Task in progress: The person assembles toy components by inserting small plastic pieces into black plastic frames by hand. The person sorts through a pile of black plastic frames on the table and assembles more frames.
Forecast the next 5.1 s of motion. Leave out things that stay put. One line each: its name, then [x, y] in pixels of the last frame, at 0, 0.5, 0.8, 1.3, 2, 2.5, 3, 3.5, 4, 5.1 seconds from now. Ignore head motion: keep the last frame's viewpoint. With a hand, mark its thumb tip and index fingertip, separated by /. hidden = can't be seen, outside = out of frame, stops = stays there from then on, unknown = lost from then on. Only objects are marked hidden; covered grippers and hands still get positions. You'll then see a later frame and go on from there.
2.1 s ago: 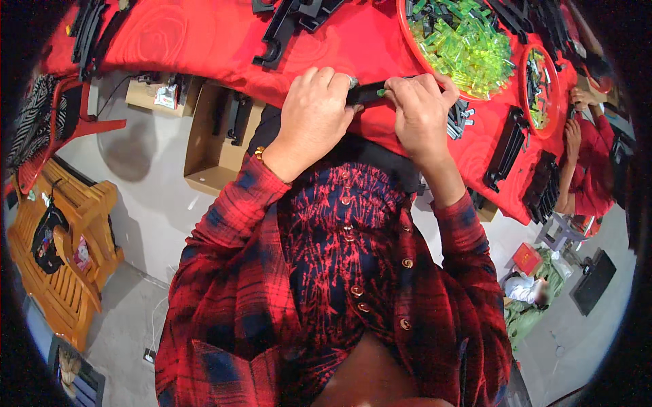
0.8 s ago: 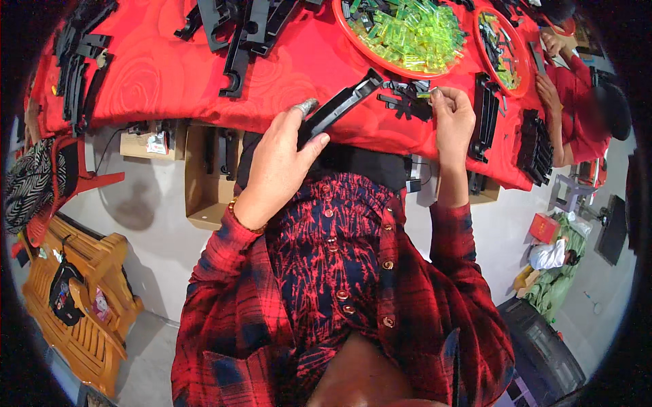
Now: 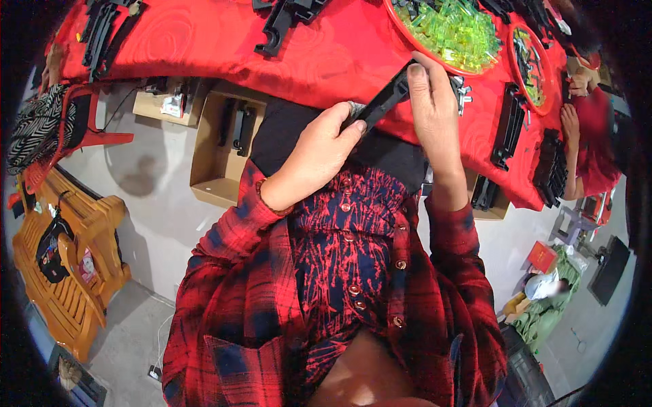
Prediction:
black plastic frame: [375, 110] [374, 128] [369, 131] [373, 143] [367, 130] [366, 130] [370, 129] [381, 130] [394, 163] [366, 109]
left hand: [363, 125]/[364, 122] [372, 137]/[352, 137] [367, 138]/[347, 140] [361, 126]/[380, 137] [360, 121]/[376, 121] [356, 125]/[370, 126] [357, 124]/[366, 129] [355, 123]/[368, 119] [361, 144]/[383, 120] [340, 102]/[378, 111]
right hand: [416, 66]/[417, 58] [409, 87]/[403, 70] [406, 95]/[404, 75] [421, 86]/[409, 80] [371, 153]/[386, 115] [365, 153]/[379, 118] [363, 154]/[381, 121] [373, 149]/[395, 120] [392, 159]/[382, 139] [413, 133]/[402, 122]

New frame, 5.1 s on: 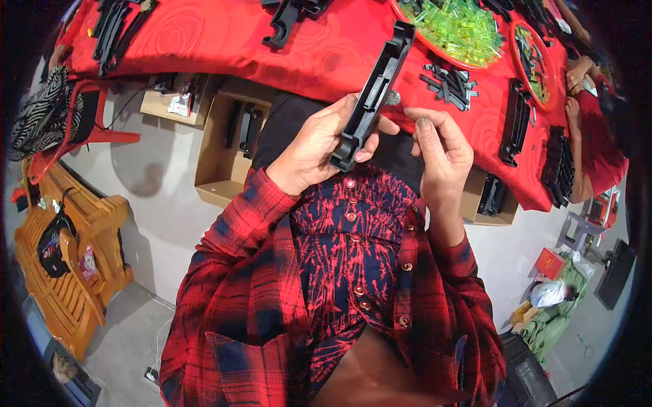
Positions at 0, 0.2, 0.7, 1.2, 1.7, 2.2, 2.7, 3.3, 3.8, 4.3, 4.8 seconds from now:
black plastic frame: [373, 98] [372, 98] [392, 115] [371, 85] stops
small green plastic vial: hidden hidden hidden hidden [432, 23] [387, 69] [385, 72] [384, 74] hidden hidden hidden
left hand: [347, 91]/[385, 101] [350, 94]/[385, 100] [362, 104]/[389, 114] [368, 103]/[370, 93] [363, 94]/[353, 93] [365, 95]/[348, 92] [366, 97]/[352, 95] [366, 98]/[357, 95] [360, 102]/[354, 98] [352, 82]/[372, 96] [365, 99]/[367, 86]
right hand: [421, 121]/[409, 110] [421, 121]/[408, 110] [427, 102]/[456, 78] [452, 41]/[461, 37] [437, 26]/[435, 22] [394, 63]/[395, 54] [392, 68]/[393, 61] [390, 70]/[391, 64] [458, 26]/[455, 20] [394, 77]/[393, 61] [372, 118]/[386, 78]

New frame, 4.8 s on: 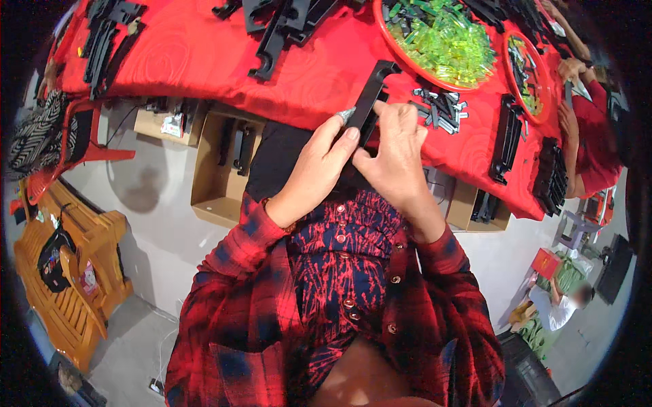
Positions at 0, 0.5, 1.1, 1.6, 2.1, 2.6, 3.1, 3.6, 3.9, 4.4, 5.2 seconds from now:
black plastic frame: [361, 117] [358, 127] [356, 134] [356, 137] [357, 135] [331, 146] [227, 143] [230, 144] [232, 145] [236, 146] hidden
left hand: [352, 131]/[355, 115] [350, 129]/[364, 131] [347, 133]/[363, 138] [348, 137]/[359, 144] [350, 134]/[359, 141] [326, 143]/[336, 150] [234, 164]/[220, 158] [263, 161]/[251, 154] [266, 161]/[253, 156] [213, 161]/[215, 163] outside
right hand: [360, 147]/[374, 106] [358, 160]/[367, 128] [354, 163]/[365, 130] [354, 166]/[367, 134] [353, 165]/[368, 135] [353, 166]/[362, 131] [402, 114]/[398, 102] [395, 135]/[394, 122] [395, 135]/[393, 118] [394, 130]/[393, 115] [388, 128]/[387, 114]

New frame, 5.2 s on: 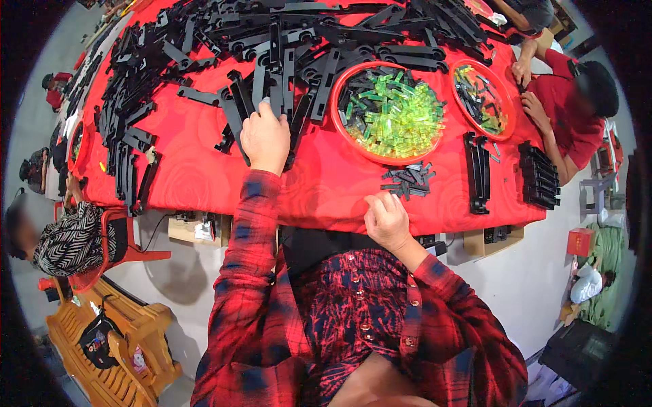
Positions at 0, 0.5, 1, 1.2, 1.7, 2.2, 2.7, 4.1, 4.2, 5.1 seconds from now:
black plastic frame: [275, 107] [306, 132] [340, 162] [341, 168] [349, 198] [355, 168] [340, 181] stops
left hand: [280, 118]/[264, 106] [303, 136]/[310, 131] [324, 155]/[344, 160] [333, 158]/[348, 164] [342, 183]/[357, 181] [318, 167]/[353, 163] [325, 169]/[345, 164] [332, 172]/[345, 166] [334, 172]/[346, 166] [333, 170]/[345, 161]
right hand: [374, 208]/[369, 198] [376, 208]/[370, 198] [373, 208]/[370, 198] [374, 208]/[369, 198] [386, 202]/[385, 172] [375, 203]/[387, 187] [383, 120]/[392, 115] [342, 171]/[346, 170] [341, 172]/[346, 173] [341, 173]/[341, 168]

